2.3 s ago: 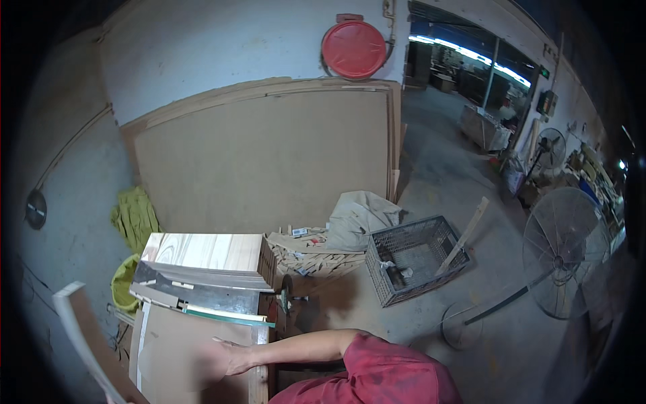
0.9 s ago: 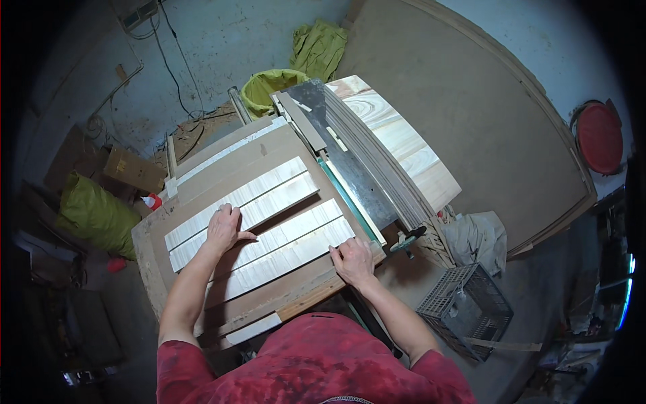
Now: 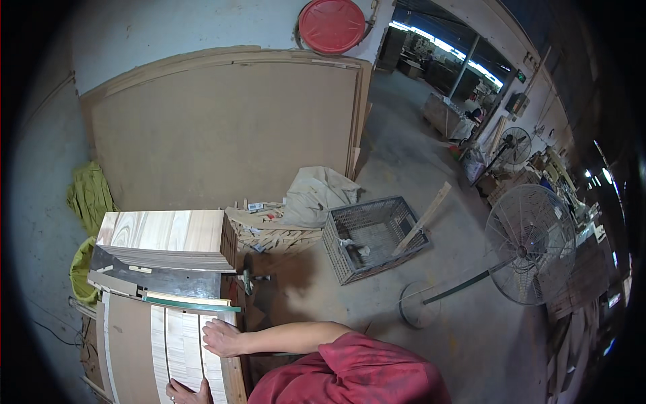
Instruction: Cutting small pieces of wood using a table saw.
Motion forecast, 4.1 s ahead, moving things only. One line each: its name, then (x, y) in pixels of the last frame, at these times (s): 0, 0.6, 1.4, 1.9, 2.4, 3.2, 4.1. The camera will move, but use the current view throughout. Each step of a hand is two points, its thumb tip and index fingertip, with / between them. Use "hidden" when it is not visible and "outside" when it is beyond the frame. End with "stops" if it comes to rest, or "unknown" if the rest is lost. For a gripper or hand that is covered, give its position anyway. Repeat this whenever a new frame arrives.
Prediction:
set of pale wooden boards: (185, 359) (189, 362) (195, 385) (188, 377) (192, 364) (187, 355) (178, 376)
brown sliding saw table with wooden rail: (154, 364) (154, 364) (154, 364) (154, 364) (154, 364) (154, 364) (148, 375)
left hand: (204, 381)/(171, 379) outside outside (209, 368)/(181, 360) (209, 369)/(183, 359) (206, 366)/(180, 356) (199, 370)/(174, 360)
right hand: (208, 348)/(213, 343) (199, 353)/(195, 346) (205, 360)/(203, 351) (222, 326)/(224, 315) (228, 328)/(225, 311) (230, 326)/(225, 315) (214, 368)/(213, 363)

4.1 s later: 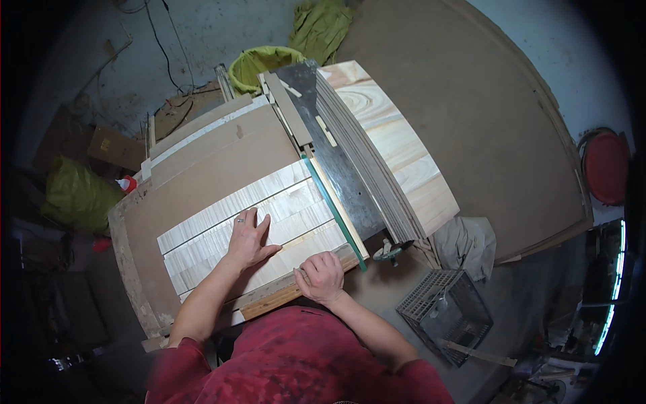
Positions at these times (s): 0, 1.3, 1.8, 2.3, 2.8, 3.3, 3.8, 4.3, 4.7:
set of pale wooden boards: (252, 230) (226, 155) (214, 131) (220, 162) (248, 229) (250, 221) (221, 164) (198, 148) (220, 179)
brown sliding saw table with wooden rail: (227, 202) (208, 139) (201, 121) (205, 145) (226, 199) (227, 196) (210, 150) (185, 144) (200, 170)
left hand: (276, 249)/(267, 217) (243, 167)/(236, 142) (228, 135)/(222, 113) (242, 172)/(235, 146) (265, 253)/(254, 222) (270, 244)/(263, 217) (239, 177)/(235, 155) (219, 152)/(215, 134) (250, 189)/(246, 164)
right hand: (298, 272)/(303, 268) (257, 173)/(262, 174) (237, 140)/(242, 139) (254, 180)/(259, 180) (296, 261)/(303, 265) (293, 258)/(300, 260) (254, 182)/(260, 185) (229, 154)/(236, 154) (266, 198)/(273, 199)

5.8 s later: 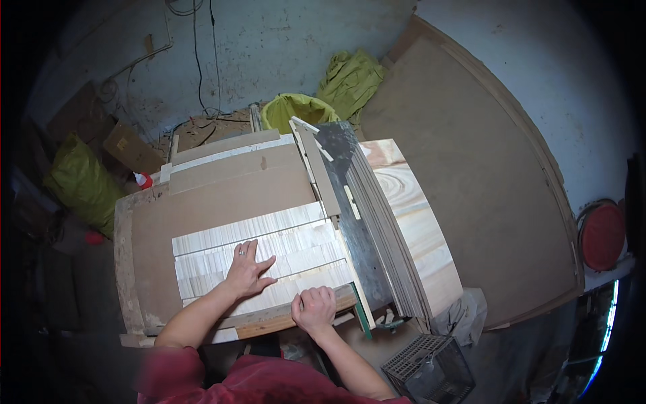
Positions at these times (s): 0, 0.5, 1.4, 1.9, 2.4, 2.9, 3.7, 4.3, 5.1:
set of pale wooden boards: (262, 262) (242, 188) (268, 282) (276, 293) (255, 215) (241, 183) (268, 289) (272, 263) (244, 178)
brown sliding saw table with wooden rail: (237, 228) (217, 167) (243, 251) (248, 260) (231, 187) (213, 163) (241, 256) (249, 229) (220, 157)
left hand: (274, 282)/(273, 259) (253, 204)/(255, 184) (277, 306)/(274, 274) (285, 318)/(285, 295) (261, 237)/(264, 216) (249, 199)/(251, 180) (274, 317)/(271, 288) (276, 287)/(276, 263) (250, 199)/(251, 180)
right hand: (298, 295)/(304, 300) (271, 211)/(277, 214) (310, 319)/(315, 321) (312, 334)/(317, 337) (284, 248)/(289, 253) (266, 207)/(271, 209) (306, 331)/(312, 334) (300, 303)/(305, 307) (265, 206)/(269, 207)

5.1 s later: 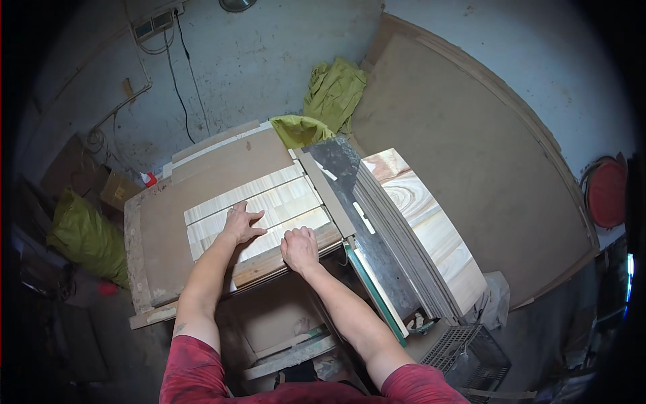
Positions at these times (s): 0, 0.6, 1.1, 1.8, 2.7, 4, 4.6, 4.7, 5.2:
set of pale wooden boards: (255, 213) (296, 308) (318, 320) (264, 222) (302, 299) (267, 210) (285, 257) (295, 277) (322, 316)
brown sliding saw table with wooden rail: (227, 198) (263, 283) (283, 294) (233, 206) (272, 276) (245, 195) (257, 239) (266, 258) (287, 290)
left hand: (265, 233)/(262, 214) (305, 330)/(297, 302) (324, 342)/(321, 321) (270, 242)/(269, 222) (304, 323)/(298, 294) (264, 232)/(263, 211) (287, 280)/(284, 257) (297, 301)/(293, 276) (321, 346)/(318, 324)
right hand: (283, 240)/(287, 240) (336, 340)/(342, 341) (352, 354)/(358, 356) (289, 251)/(294, 251) (336, 334)/(342, 335) (287, 241)/(290, 241) (313, 292)/(318, 293) (325, 313)/(331, 314) (350, 357)/(356, 359)

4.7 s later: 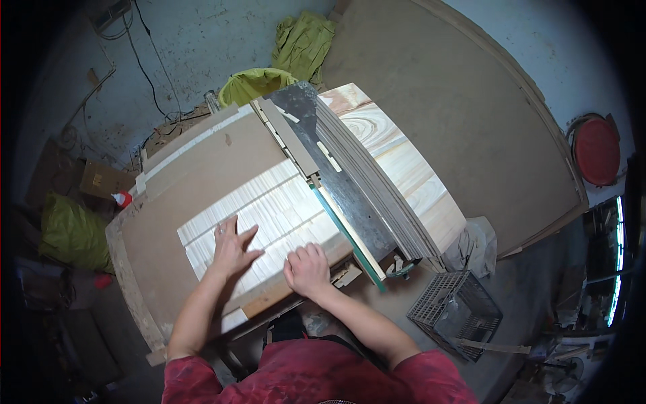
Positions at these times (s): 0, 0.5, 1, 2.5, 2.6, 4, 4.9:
set of pale wooden boards: (257, 228) (288, 267) (253, 208) (289, 262) (285, 255) (266, 244) (259, 218)
brown sliding saw table with wooden rail: (222, 210) (247, 241) (220, 187) (246, 237) (245, 229) (207, 234) (214, 201)
left hand: (261, 254)/(255, 228) (291, 299)/(285, 276) (248, 236)/(244, 213) (292, 295)/(285, 272) (288, 286)/(281, 264) (272, 267)/(266, 238) (257, 245)/(254, 223)
right hand: (288, 262)/(294, 263) (320, 309)/(326, 311) (273, 240)/(278, 241) (319, 306)/(325, 308) (314, 299)/(320, 301) (301, 278)/(306, 279) (279, 254)/(284, 257)

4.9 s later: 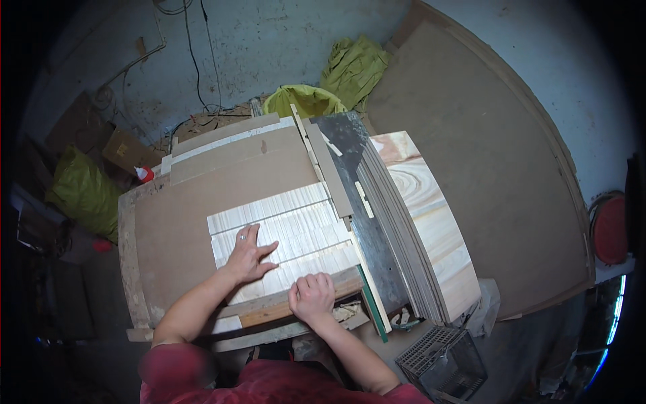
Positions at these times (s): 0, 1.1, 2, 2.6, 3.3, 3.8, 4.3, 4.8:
set of pale wooden boards: (282, 241) (284, 249) (288, 250) (278, 194) (296, 292) (301, 275) (266, 189) (272, 207)
brown sliding saw table with wooden rail: (240, 215) (245, 224) (246, 225) (222, 182) (249, 263) (256, 248) (223, 174) (224, 192)
left hand: (274, 268)/(276, 246) (275, 281)/(274, 250) (276, 277)/(275, 253) (273, 218)/(275, 195) (285, 321)/(284, 294) (290, 305)/(290, 282) (256, 211)/(258, 189) (263, 231)/(263, 209)
right hand: (296, 285)/(301, 288) (300, 298)/(306, 300) (298, 295)/(303, 298) (288, 231)/(294, 232) (315, 340)/(320, 342) (311, 326)/(317, 329) (270, 224)/(276, 226) (278, 248)/(284, 249)

